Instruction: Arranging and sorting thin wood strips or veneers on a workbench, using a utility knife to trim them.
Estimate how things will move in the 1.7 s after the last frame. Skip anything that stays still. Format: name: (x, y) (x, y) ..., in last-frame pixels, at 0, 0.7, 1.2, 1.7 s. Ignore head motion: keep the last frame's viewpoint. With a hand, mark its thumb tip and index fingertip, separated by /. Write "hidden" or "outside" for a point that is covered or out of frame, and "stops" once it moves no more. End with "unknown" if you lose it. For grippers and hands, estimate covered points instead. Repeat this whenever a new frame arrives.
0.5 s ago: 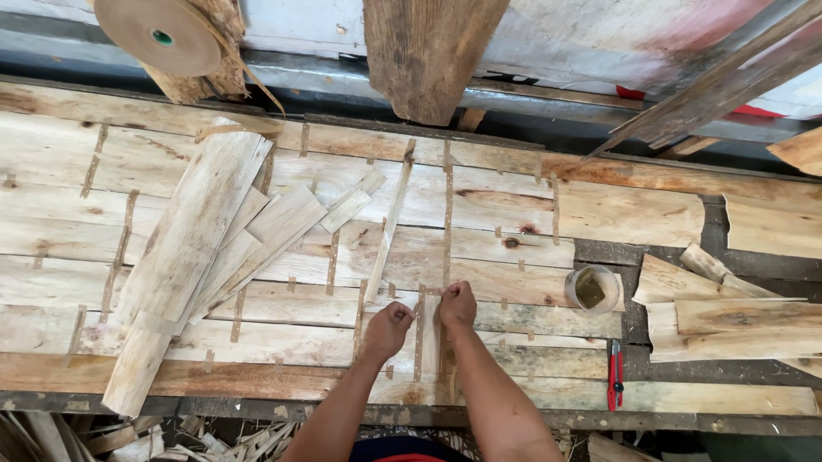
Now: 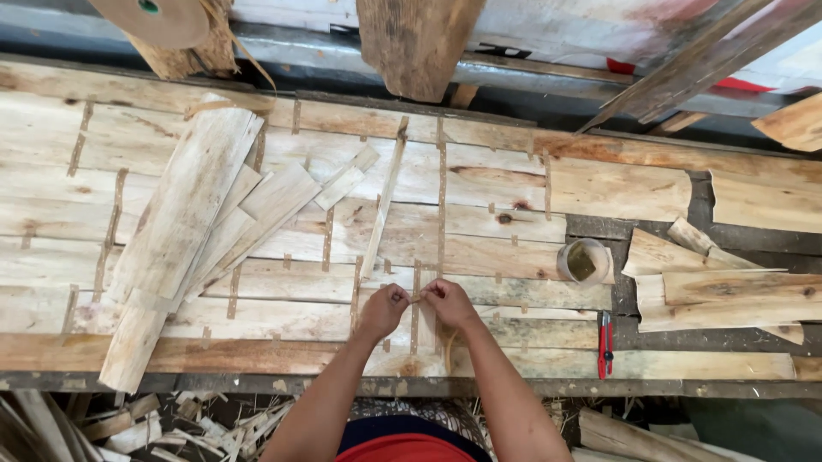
brown paper tape strip: (447, 340) (467, 319) stops
left hand: (408, 300)/(406, 301) (412, 335)/(407, 333) (410, 336)/(406, 335) (407, 334)/(399, 325)
right hand: (423, 294)/(423, 296) (424, 337)/(431, 340) (423, 337)/(432, 343) (426, 331)/(439, 328)

